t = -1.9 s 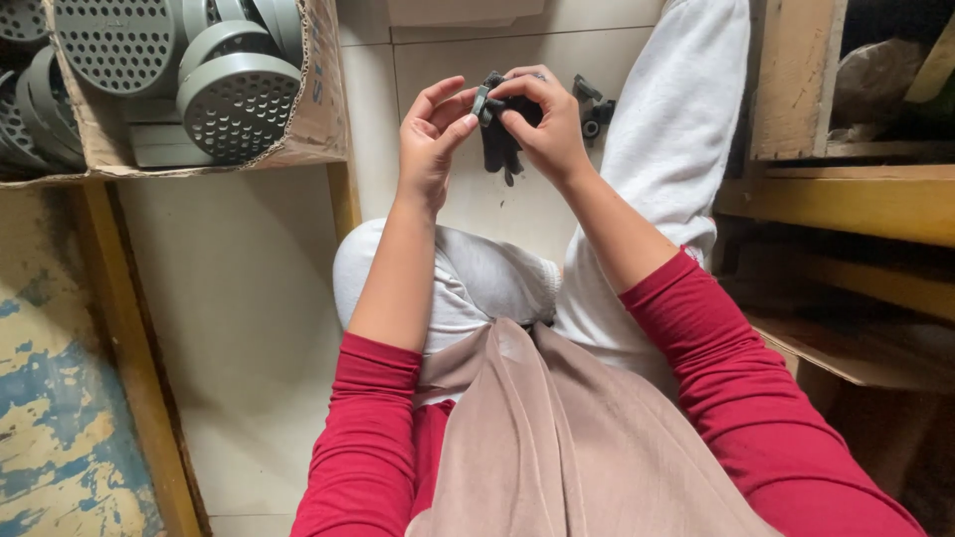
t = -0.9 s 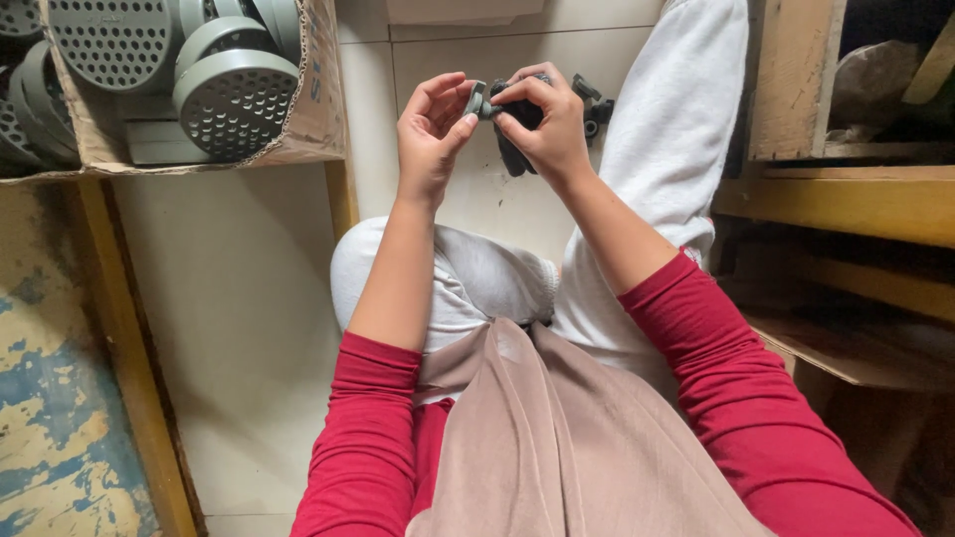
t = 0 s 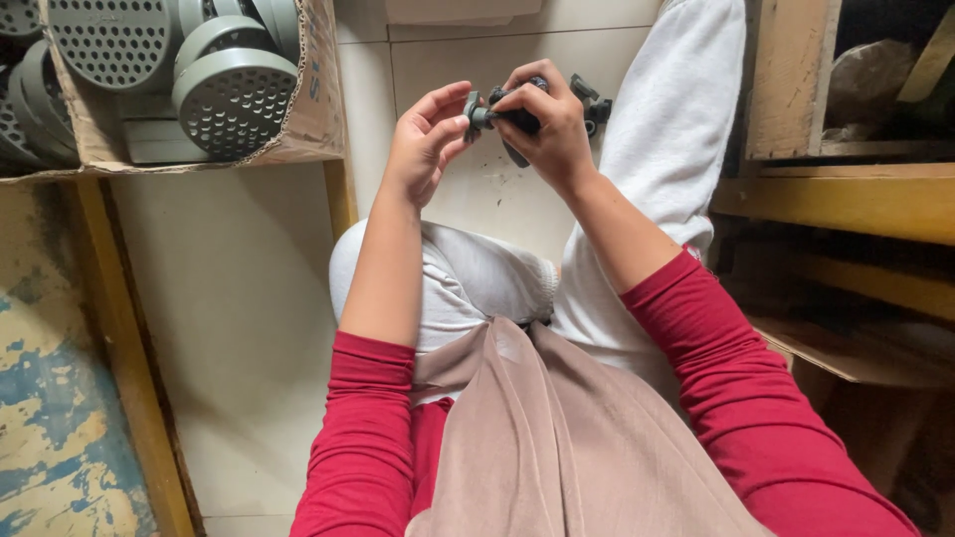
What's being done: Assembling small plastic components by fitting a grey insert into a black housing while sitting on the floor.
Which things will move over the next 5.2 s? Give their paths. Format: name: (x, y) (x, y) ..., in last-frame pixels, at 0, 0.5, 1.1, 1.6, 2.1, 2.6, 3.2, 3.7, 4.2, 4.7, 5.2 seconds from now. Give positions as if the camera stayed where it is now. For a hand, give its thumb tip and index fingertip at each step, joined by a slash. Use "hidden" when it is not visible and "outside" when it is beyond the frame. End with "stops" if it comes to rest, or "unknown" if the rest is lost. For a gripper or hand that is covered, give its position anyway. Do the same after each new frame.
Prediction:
dark grey cloth glove: (519, 119) (516, 139) (522, 153) (554, 117) (552, 109) (578, 71) (644, 60) (595, 83) (561, 94) (550, 99) (496, 155)
small grey plastic fitting: (476, 113) (469, 104) (480, 108) (490, 22) outside hidden hidden hidden hidden hidden hidden
small grey plastic fitting: hidden hidden hidden hidden hidden hidden hidden hidden (493, 123) (506, 123) (479, 105)
small pile of dark grey plastic fittings: (591, 98) (591, 98) (591, 98) hidden hidden hidden (576, 89) (493, 89) (471, 81) stops
left hand: (467, 120)/(468, 87) (457, 110)/(461, 75) (481, 121)/(466, 76) (494, 40)/outside outside outside (609, 126)/(630, 80) (481, 125)/(491, 89) (498, 142)/(485, 115) (508, 136)/(493, 122) (470, 114)/(463, 87)
right hand: (493, 110)/(498, 111) (496, 107)/(499, 101) (517, 120)/(506, 114) (564, 81)/(564, 71) (559, 74)/(560, 70) (585, 54)/(598, 25) (655, 42)/(667, 18) (593, 64)/(609, 39) (564, 93)/(571, 69) (550, 101)/(550, 67) (499, 141)/(514, 112)

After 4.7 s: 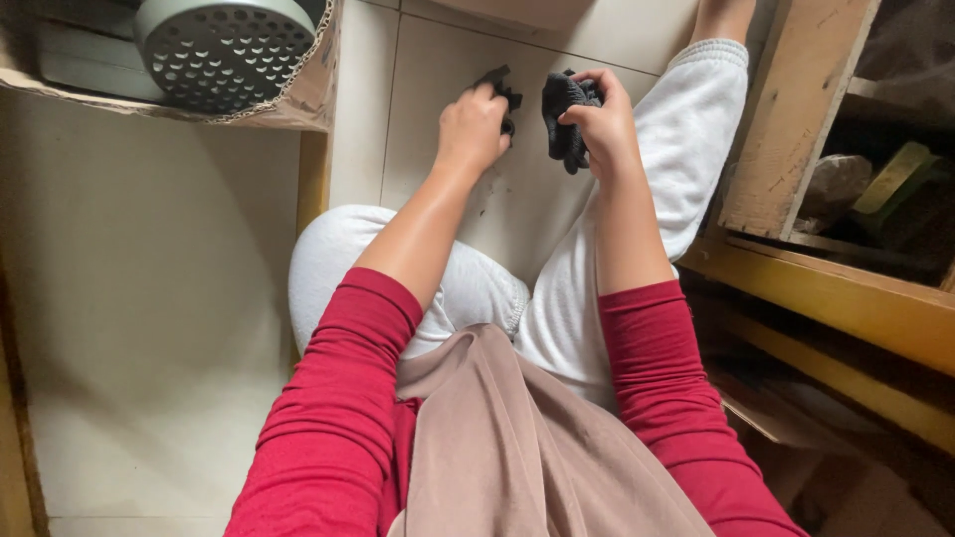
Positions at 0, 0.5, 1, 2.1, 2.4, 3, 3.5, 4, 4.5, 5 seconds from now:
dark grey cloth glove: (566, 116) (508, 163) (552, 126) (599, 84) (566, 86) (575, 84) (549, 97) (537, 99) (533, 98) (542, 95)
small grey plastic fitting: (506, 125) (508, 108) (526, 102) (511, 111) (512, 123) (508, 120) (500, 107) (490, 98) (485, 92) (483, 83)
left hand: (504, 139)/(493, 121) (497, 115)/(495, 84) (518, 104)/(524, 94) (505, 105)/(483, 117) (510, 109)/(479, 121) (505, 107)/(471, 123) (494, 96)/(464, 113) (484, 87)/(454, 110) (478, 89)/(460, 106) (476, 84)/(460, 100)
right hand: (565, 118)/(573, 84) (515, 150)/(535, 123) (555, 122)/(571, 77) (578, 90)/(574, 76) (554, 106)/(530, 93) (558, 96)/(540, 103) (539, 121)/(520, 124) (531, 121)/(508, 117) (533, 129)/(510, 131) (536, 123)/(513, 114)

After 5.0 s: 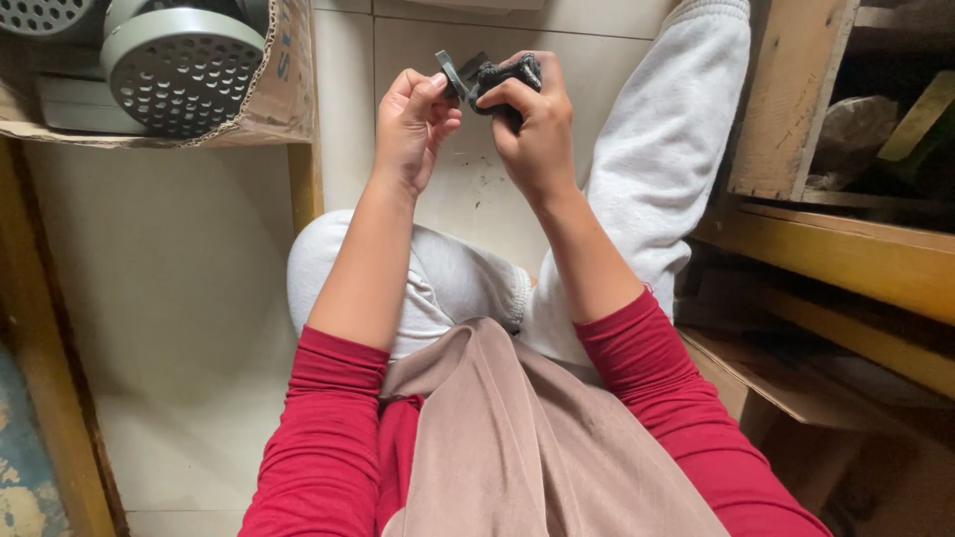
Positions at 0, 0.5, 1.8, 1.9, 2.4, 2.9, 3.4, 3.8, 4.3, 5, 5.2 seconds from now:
dark grey cloth glove: (507, 81) (512, 85) (515, 105) (519, 98) (524, 85) (501, 81) (515, 82) (512, 83) (533, 83) (522, 81) (532, 79)
small grey plastic fitting: (451, 76) (450, 72) (447, 74) (453, 77) (449, 76) (450, 82) (458, 92) (458, 95) (478, 114) (470, 98) (480, 96)
left hand: (443, 78)/(431, 97) (442, 76)/(430, 95) (439, 77)/(441, 69) (446, 81)/(447, 71) (444, 79)/(434, 75) (445, 86)/(433, 84) (451, 91)/(438, 93) (452, 96)/(452, 84) (474, 113)/(465, 109) (466, 100)/(464, 89) (475, 103)/(475, 86)
right hand: (506, 110)/(480, 104) (512, 114)/(483, 106) (485, 111)/(482, 98) (487, 97)/(488, 86) (496, 92)/(488, 79) (480, 103)/(466, 98) (482, 93)/(477, 85) (488, 99)/(477, 90) (502, 89)/(500, 81) (501, 101)/(490, 87) (508, 93)/(499, 81)

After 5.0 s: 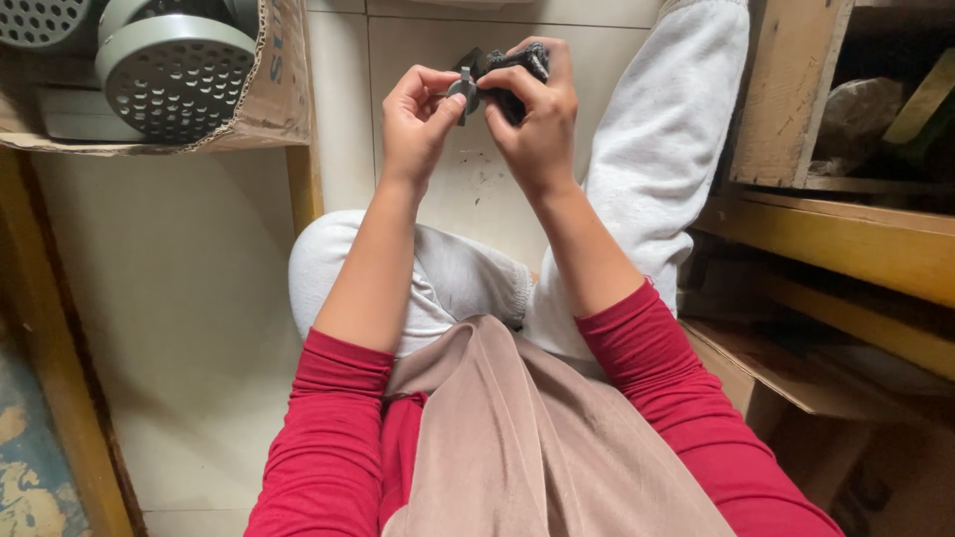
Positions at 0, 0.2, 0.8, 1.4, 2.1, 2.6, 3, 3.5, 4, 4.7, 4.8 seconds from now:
dark grey cloth glove: (515, 75) (525, 72) (519, 78) (532, 81) (508, 92) (504, 87) (514, 79) (515, 78) (524, 76) (515, 89) (507, 94)
small grey plastic fitting: (464, 94) (474, 91) (471, 82) (488, 105) (458, 81) (464, 81) (473, 92) (471, 90) (473, 86) (451, 66) (460, 71)
left hand: (461, 96)/(458, 86) (470, 99)/(469, 82) (462, 90)/(465, 66) (479, 102)/(491, 84) (446, 78)/(445, 80) (451, 80)/(457, 72) (461, 88)/(467, 79) (456, 86)/(466, 81) (454, 87)/(466, 78) (432, 72)/(440, 61) (444, 77)/(452, 69)
right hand: (494, 95)/(483, 82) (502, 88)/(492, 76) (494, 90)/(486, 79) (518, 81)/(507, 59) (479, 100)/(473, 86) (484, 96)/(474, 70) (494, 79)/(484, 64) (493, 78)/(485, 63) (502, 74)/(495, 57) (500, 81)/(493, 62) (487, 91)/(481, 70)

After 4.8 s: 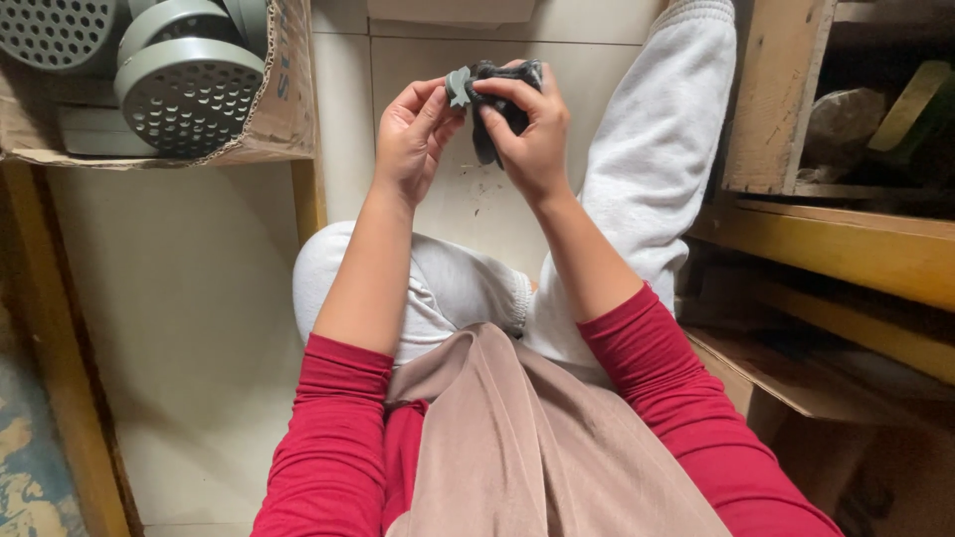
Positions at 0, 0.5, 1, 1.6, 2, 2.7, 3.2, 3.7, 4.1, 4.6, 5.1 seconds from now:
dark grey cloth glove: (503, 107) (513, 126) (515, 184) (541, 218) (557, 241) (558, 188) (547, 194) (534, 208) (537, 200) (553, 182) (556, 180)
small grey plastic fitting: (458, 87) (446, 96) (503, 150) (526, 187) (526, 208) (505, 191) (508, 186) (513, 188) stops
left hand: (443, 92)/(451, 85) (439, 101)/(438, 79) (508, 162)/(509, 133) (536, 227)/(520, 159) (545, 246)/(523, 167) (521, 213)/(499, 175) (528, 208)/(500, 171) (533, 220)/(517, 185) (525, 210)/(519, 175) (525, 210)/(507, 167) (526, 212)/(514, 168)
right hand: (485, 104)/(478, 85) (526, 93)/(523, 81) (514, 149)/(499, 137) (539, 181)/(515, 177) (546, 207)/(532, 188) (542, 199)/(547, 158) (553, 180)/(548, 154) (522, 200)/(524, 170) (527, 183)/(523, 165) (528, 190)/(527, 174) (532, 188)/(531, 177)

